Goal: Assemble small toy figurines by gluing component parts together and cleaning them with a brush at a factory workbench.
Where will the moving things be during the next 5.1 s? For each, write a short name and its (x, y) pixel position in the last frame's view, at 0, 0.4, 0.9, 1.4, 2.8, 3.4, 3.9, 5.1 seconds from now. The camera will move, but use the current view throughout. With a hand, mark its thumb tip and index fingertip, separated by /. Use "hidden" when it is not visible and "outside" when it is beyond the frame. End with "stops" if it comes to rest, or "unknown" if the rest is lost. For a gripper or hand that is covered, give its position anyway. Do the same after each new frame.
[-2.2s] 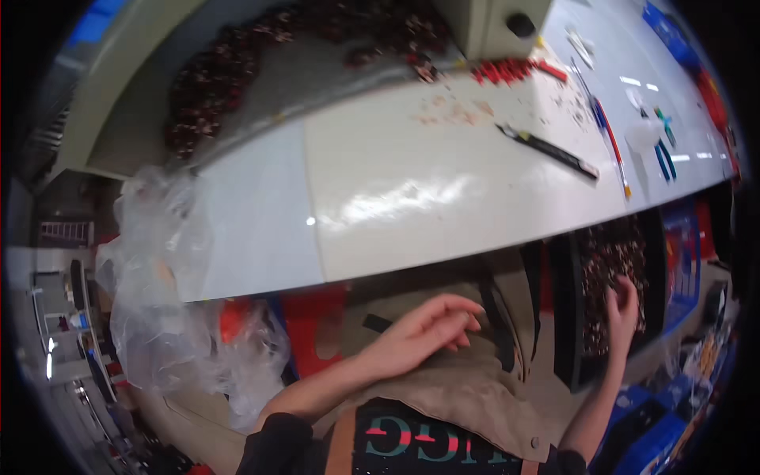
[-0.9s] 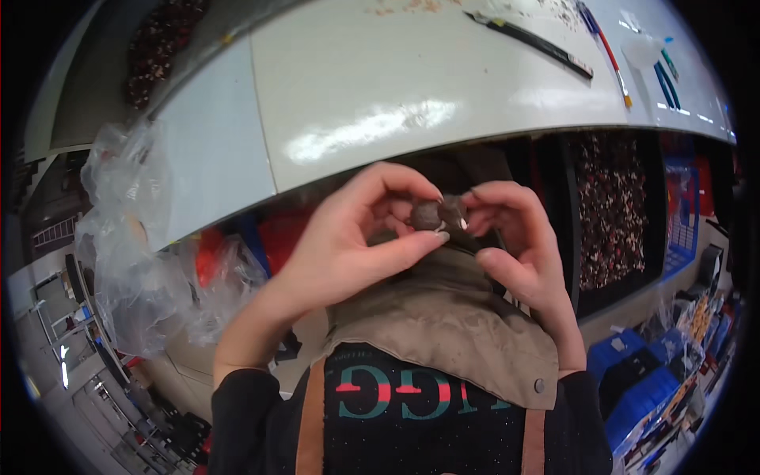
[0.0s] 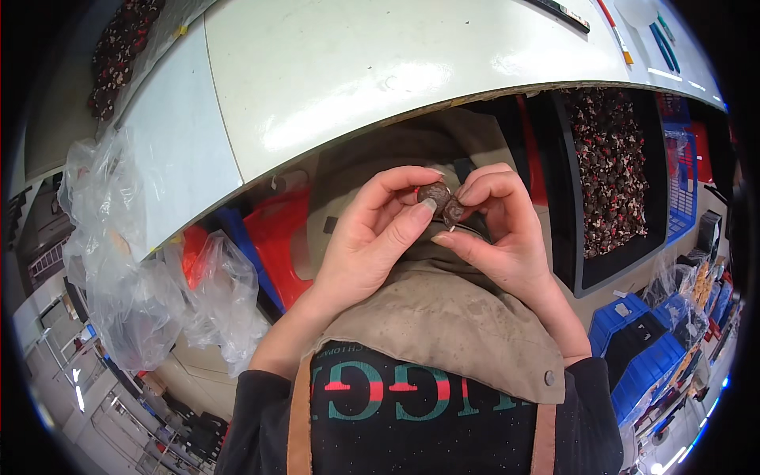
small brown doll figurine with red bow: (442, 202) (440, 196) (446, 202) (443, 201) (440, 194) (452, 187) (459, 156) hidden
white glue bottle with blue nozzle: (638, 11) (638, 11) (638, 11) (638, 11) (638, 11) (638, 11) (638, 11) (539, 250)
left hand: (424, 211)/(430, 172) (424, 206)/(430, 166) (427, 211)/(436, 170) (424, 208)/(431, 166) (428, 200)/(434, 164) (435, 193)/(447, 162) (429, 140)/(455, 119) unknown
right hand: (441, 243)/(467, 198) (438, 237)/(464, 196) (439, 240)/(466, 197) (440, 238)/(465, 196) (438, 229)/(457, 184) (444, 216)/(464, 183) unknown

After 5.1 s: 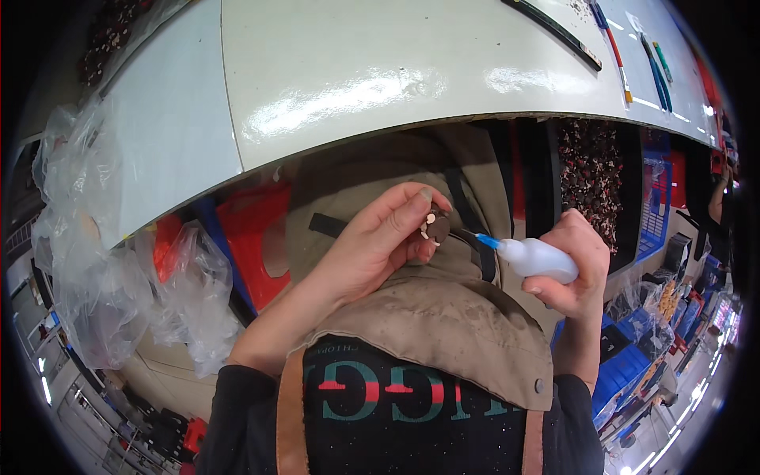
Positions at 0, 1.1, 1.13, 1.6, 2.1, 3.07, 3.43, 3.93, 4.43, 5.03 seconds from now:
white glue bottle with blue nozzle: (537, 259) (521, 251) stops
right hand: (514, 295)/(542, 245) (494, 278)/(527, 242) (494, 278)/(527, 241) (494, 278)/(527, 243) (495, 280)/(528, 240) (493, 281)/(530, 246) (492, 280)/(530, 245) (493, 284)/(529, 241) (491, 280)/(526, 244) (498, 280)/(529, 242)

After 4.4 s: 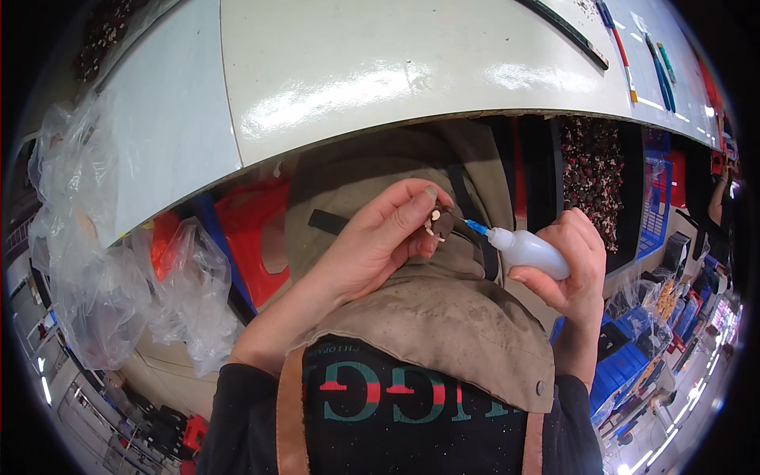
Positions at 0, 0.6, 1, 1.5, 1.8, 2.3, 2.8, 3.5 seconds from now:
small brown doll figurine with red bow: (441, 223) (447, 225) (430, 210) (509, 207) (502, 198) (489, 206) (495, 211) (503, 211)
white glue bottle with blue nozzle: (530, 252) (537, 254) (663, 156) (688, 80) (682, 75) (681, 63) stops
left hand: (421, 188)/(441, 206) (426, 189)/(448, 209) (411, 176)/(442, 196) (493, 183)/(514, 172) (476, 190)/(498, 169) (468, 196)/(485, 180) (479, 203)/(492, 188) (487, 201)/(495, 186)
right hand: (503, 281)/(539, 244) (509, 281)/(541, 242) (659, 162)/(660, 142) (673, 78)/(675, 74) (682, 82)/(692, 84) (477, 232)/(505, 176) (483, 233)/(516, 190) (491, 227)/(526, 190)

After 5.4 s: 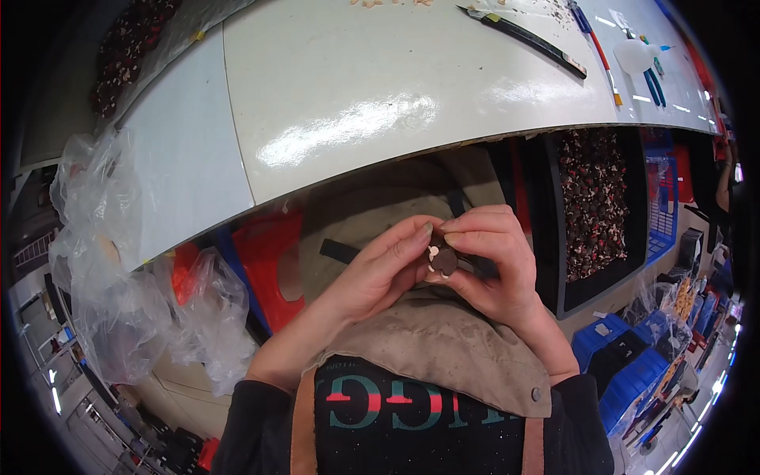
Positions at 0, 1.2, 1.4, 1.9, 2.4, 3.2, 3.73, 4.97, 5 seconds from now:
small brown doll figurine with red bow: (442, 255) (439, 258) (439, 257) (440, 257) (441, 246) (444, 238) (443, 231) stops
left hand: (418, 223)/(449, 226) (418, 224)/(450, 227) (419, 223)/(451, 227) (418, 225)/(449, 227) (416, 235)/(435, 222) (416, 217)/(444, 210) (414, 212)/(443, 205) stops
right hand: (433, 271)/(455, 238) (432, 271)/(452, 242) (432, 272)/(452, 242) (432, 272)/(453, 241) (430, 262)/(449, 226) (440, 263)/(458, 232) (440, 263)/(459, 229) (445, 256)/(448, 234) (445, 256)/(448, 235)

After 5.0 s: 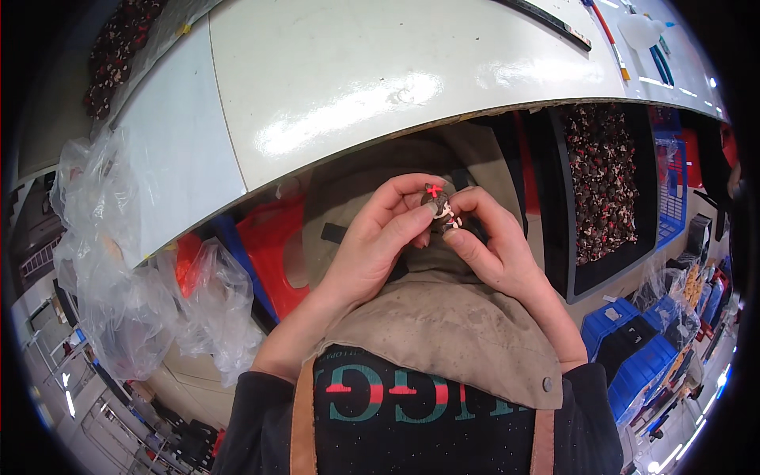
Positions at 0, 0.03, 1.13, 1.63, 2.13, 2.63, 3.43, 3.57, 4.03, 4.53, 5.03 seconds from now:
small brown doll figurine with red bow: (441, 208) (441, 207) (446, 210) (451, 205) (639, 195) hidden hidden hidden hidden hidden hidden
left hand: (424, 204)/(438, 181) (425, 205)/(439, 180) (421, 201)/(442, 183) (424, 198)/(445, 171) (543, 179)/(534, 148) (578, 66)/(547, 13) outside outside unknown
right hand: (446, 238)/(450, 214) (446, 238)/(450, 215) (445, 239)/(461, 203) (451, 232)/(474, 204) (628, 192)/(638, 193) (674, 185)/(674, 182) unknown

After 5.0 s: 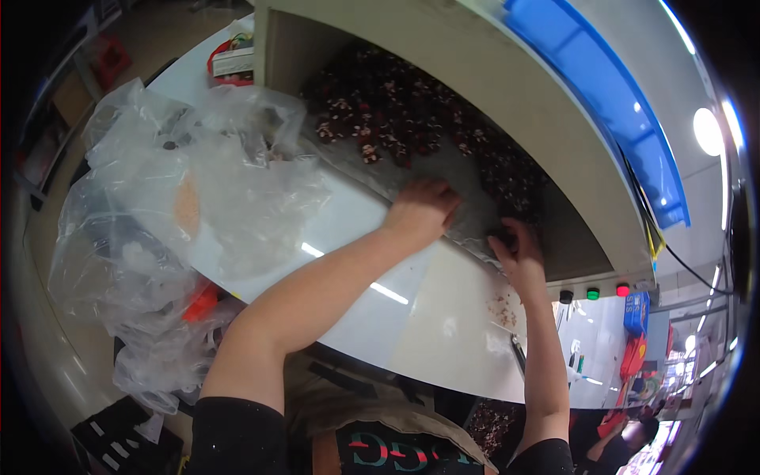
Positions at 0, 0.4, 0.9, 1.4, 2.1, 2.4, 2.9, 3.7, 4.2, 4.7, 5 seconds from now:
pile of brown doll figurines: (422, 125) (387, 113) (393, 106) (400, 104) (357, 83) (413, 87) (391, 107) (405, 94) (402, 93) (391, 92) (382, 91)
left hand: (450, 209)/(451, 202) (425, 207)/(425, 198) (422, 196)/(421, 190) (412, 209)/(413, 197) (382, 195)/(391, 181) (399, 204)/(408, 190) (387, 214)/(393, 195) (390, 181)/(378, 131) unknown
right hand: (494, 242)/(505, 224) (472, 179)/(478, 169) (299, 123)/(294, 102) (376, 114)/(375, 99) (258, 85)/(263, 69) (305, 55)/(308, 47) (402, 80)/(404, 62) (313, 49)/(328, 36) (299, 59)/(312, 46) (296, 67)/(304, 54) (293, 71)/(299, 56)

